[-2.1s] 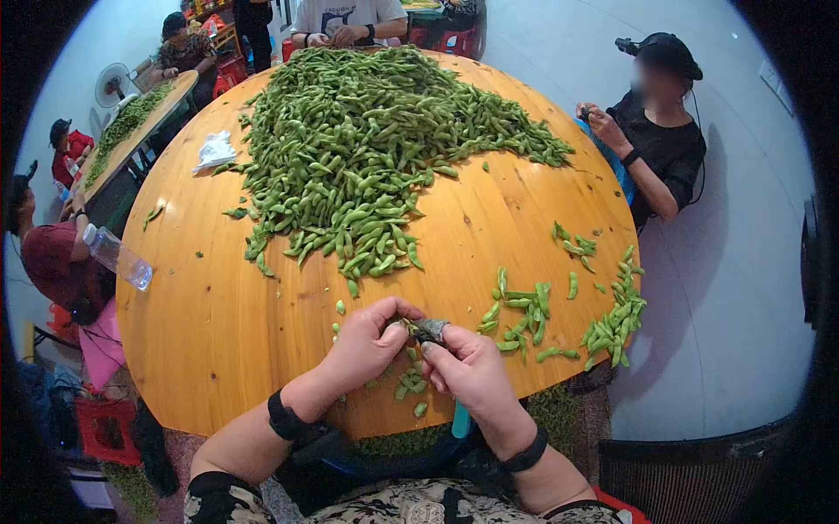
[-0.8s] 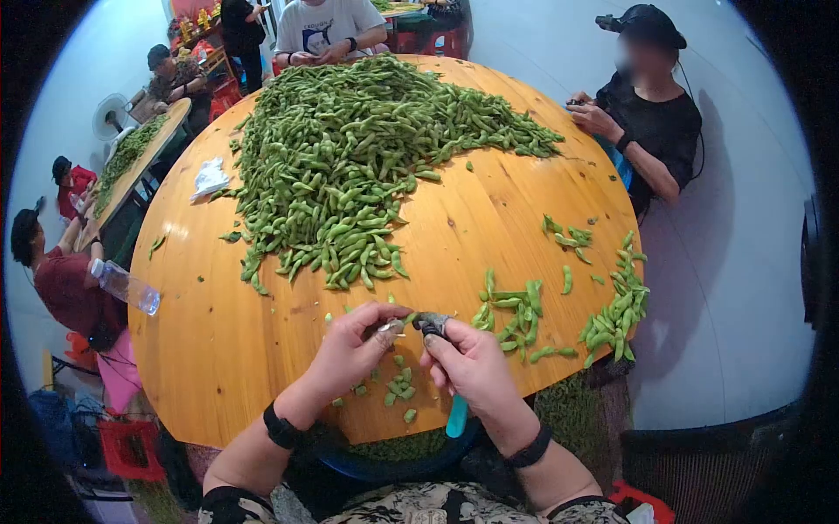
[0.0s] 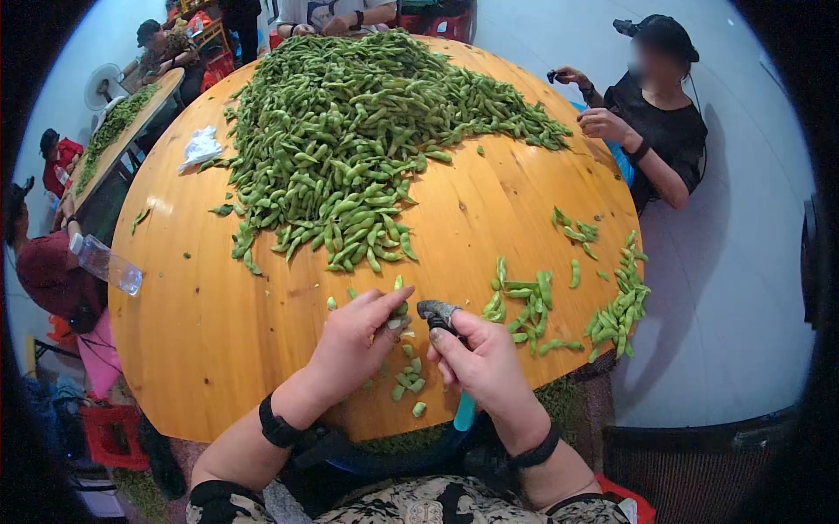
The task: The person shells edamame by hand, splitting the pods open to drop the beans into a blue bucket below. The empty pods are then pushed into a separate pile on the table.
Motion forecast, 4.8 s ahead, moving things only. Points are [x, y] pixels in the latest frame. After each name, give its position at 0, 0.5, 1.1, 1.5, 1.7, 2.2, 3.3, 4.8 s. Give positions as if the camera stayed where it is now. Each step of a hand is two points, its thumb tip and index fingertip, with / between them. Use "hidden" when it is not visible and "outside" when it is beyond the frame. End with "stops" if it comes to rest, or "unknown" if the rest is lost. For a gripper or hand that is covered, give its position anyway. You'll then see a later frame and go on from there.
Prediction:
small knife with teal handle: [465, 403] [459, 414] [464, 409] [477, 409] [478, 411] [501, 408] [470, 414] [513, 411]
green edamame pod: [401, 312] [407, 322] [413, 333] [420, 337] [429, 343] [465, 320] hidden hidden
green edamame pod: [399, 283] [399, 283] [399, 283] [399, 283] [399, 283] [399, 283] [425, 330] hidden
left hand: [401, 323]/[406, 291] [397, 340]/[415, 304] [406, 342]/[420, 313] [412, 341]/[420, 326] [419, 344]/[419, 330] [389, 355]/[402, 337] [413, 342]/[429, 312] [339, 305]/[353, 288]
right hand: [436, 334]/[424, 330] [424, 347]/[412, 345] [437, 340]/[426, 339] [446, 341]/[433, 337] [445, 342]/[431, 337] [483, 335]/[474, 321] [440, 342]/[432, 353] [491, 342]/[481, 331]

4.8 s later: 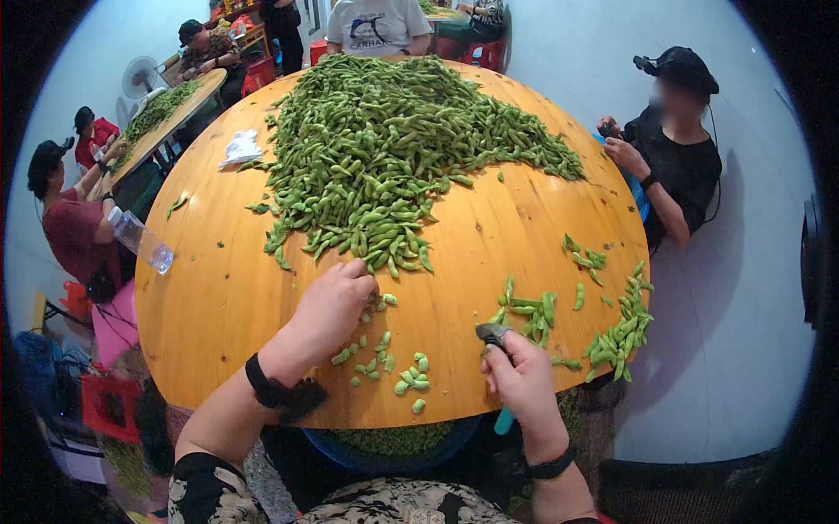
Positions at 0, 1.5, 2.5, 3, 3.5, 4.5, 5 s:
small knife with teal handle: [505, 415] [449, 417] [482, 405] [455, 409] [448, 406] stops
green edamame pod: hidden hidden [421, 300] [423, 328] [424, 327] [417, 317] [419, 325]
left hand: [358, 302]/[372, 289] [408, 333]/[415, 322] [416, 307]/[420, 294] [417, 337]/[428, 311] [418, 330]/[431, 310] [411, 322]/[419, 301] [407, 332]/[420, 312]
right hand: [491, 349]/[483, 338] [430, 347]/[421, 341] [466, 337]/[453, 334] [437, 341]/[428, 348] [438, 333]/[432, 335] [432, 333]/[425, 344] [428, 340]/[420, 348]

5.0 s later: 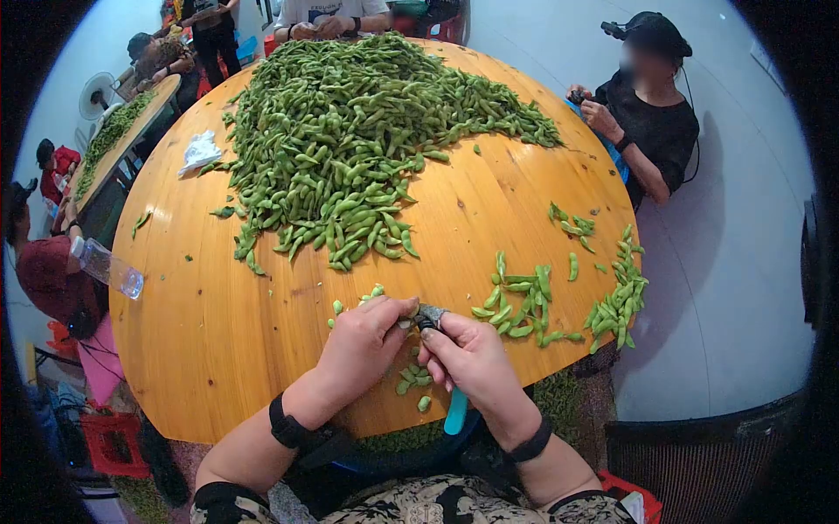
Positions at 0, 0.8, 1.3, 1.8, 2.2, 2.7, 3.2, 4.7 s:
small knife with teal handle: [458, 403] [466, 400] [476, 402] [468, 404] [469, 407] [473, 406] [471, 415] [500, 410]
green edamame pod: [413, 318] [416, 315] [417, 322] [416, 323] [420, 328] [424, 321] [419, 326] [453, 322]
left hand: [401, 327]/[412, 304] [413, 320]/[419, 311] [405, 314]/[417, 308] [406, 312]/[416, 307] [413, 328]/[417, 315] [410, 318]/[421, 310] [411, 318]/[412, 316] [399, 340]/[413, 331]
right hand: [426, 333]/[418, 344] [436, 330]/[423, 326] [440, 334]/[425, 327] [441, 336]/[425, 330] [433, 340]/[422, 330] [445, 340]/[434, 333] [434, 347]/[423, 339] [467, 339]/[460, 328]

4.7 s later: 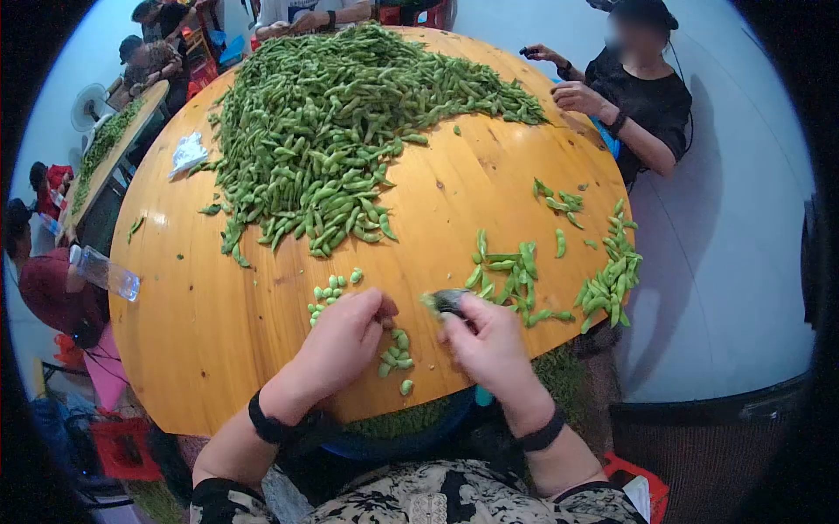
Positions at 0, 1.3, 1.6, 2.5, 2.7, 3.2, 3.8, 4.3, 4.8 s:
small knife with teal handle: [482, 393] [479, 384] [463, 378] [455, 375] [465, 373] [461, 380] [452, 384] [452, 383] [473, 380]
green edamame pod: hidden [389, 280] [394, 292] [404, 292] [401, 290] [407, 301] [403, 299] [400, 292] [420, 293]
left hand: [375, 323]/[389, 313] [395, 284]/[406, 276] [393, 308]/[400, 266] [397, 298]/[410, 277] [400, 294]/[417, 279] [397, 308]/[412, 279] [391, 306]/[404, 286] [397, 294]/[407, 284] [395, 287]/[408, 277]
right hand: [445, 320]/[438, 309] [438, 309]/[427, 303] [416, 314]/[406, 314] [422, 304]/[411, 303] [429, 300]/[416, 303] [422, 312]/[415, 315] [419, 313]/[408, 309] [422, 308]/[409, 300] [443, 300]/[437, 288]

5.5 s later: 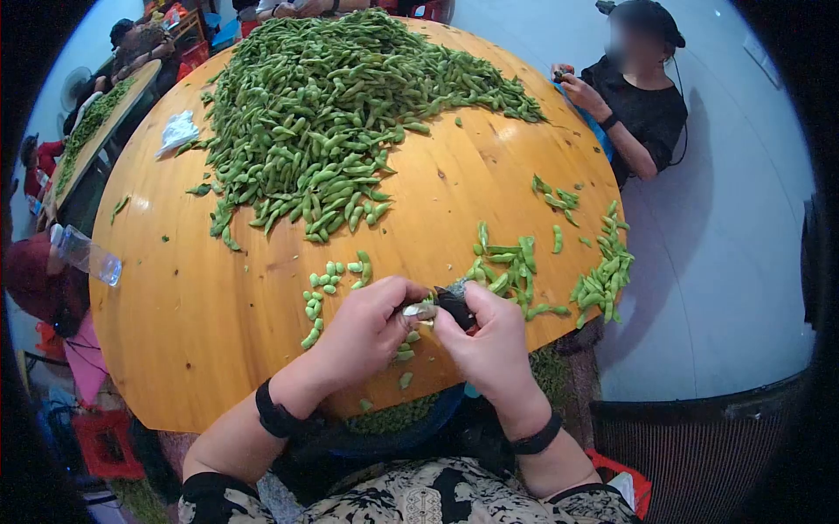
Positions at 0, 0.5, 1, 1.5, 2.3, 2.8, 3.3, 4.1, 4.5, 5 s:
small knife with teal handle: [472, 389] [521, 372] [496, 383] [465, 372] [447, 374] [457, 368] [456, 370] [448, 374] [454, 376] [445, 376]
yellowish-green edamame pod: hidden hidden hidden [394, 272] [402, 277] [402, 275] [407, 269] stops
left hand: [417, 309]/[421, 295] [352, 282]/[368, 266] [357, 275]/[367, 262] [384, 287]/[400, 259] [395, 292]/[400, 268] [388, 275]/[400, 267] [395, 294]/[405, 257] [393, 291]/[404, 267] [389, 296]/[405, 262] [396, 290]/[404, 268]
right hand: [439, 312]/[447, 317] [500, 296]/[493, 285] [458, 313]/[442, 296] [428, 298]/[412, 293] [419, 294]/[407, 291] [430, 290]/[413, 281] [429, 292]/[414, 288] [417, 299]/[407, 298] [421, 301]/[413, 306] [422, 295]/[414, 301]

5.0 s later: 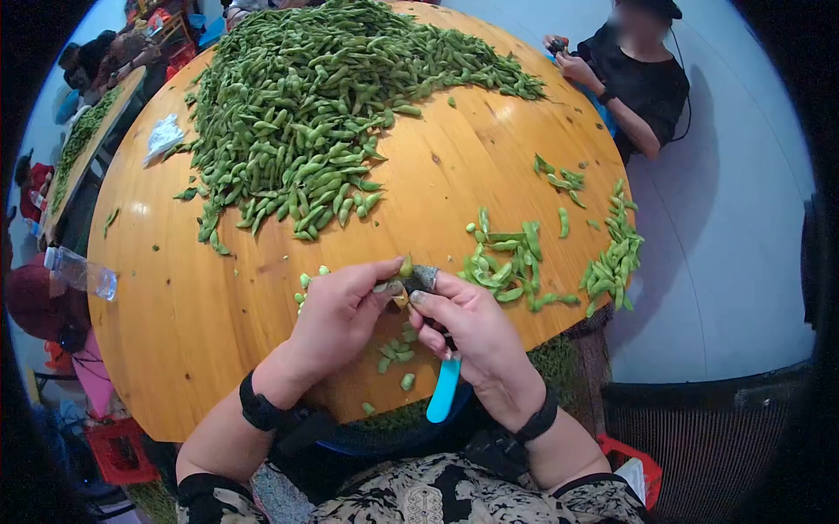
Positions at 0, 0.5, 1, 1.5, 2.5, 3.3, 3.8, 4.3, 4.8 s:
small knife with teal handle: [446, 380] [449, 377] [441, 375] [455, 381] [456, 394] [463, 405] [468, 412] [458, 407] [538, 358]
yellowish-green edamame pod: [405, 269] [400, 263] [395, 270] [398, 266] [411, 282] [407, 288] [424, 300] [394, 295] [503, 250]
left hand: [389, 289]/[397, 265] [387, 289]/[393, 264] [382, 276]/[394, 264] [378, 306]/[388, 251] [391, 310]/[408, 272] [399, 307]/[405, 270] [415, 324]/[426, 302] [381, 291]/[404, 296] [361, 286]/[369, 277]
right hand: [418, 294]/[410, 301] [412, 298]/[403, 305] [408, 293]/[393, 289] [409, 296]/[398, 292] [421, 314]/[411, 316] [426, 310]/[421, 299] [439, 332]/[426, 323] [415, 327]/[402, 320] [518, 275]/[512, 266]

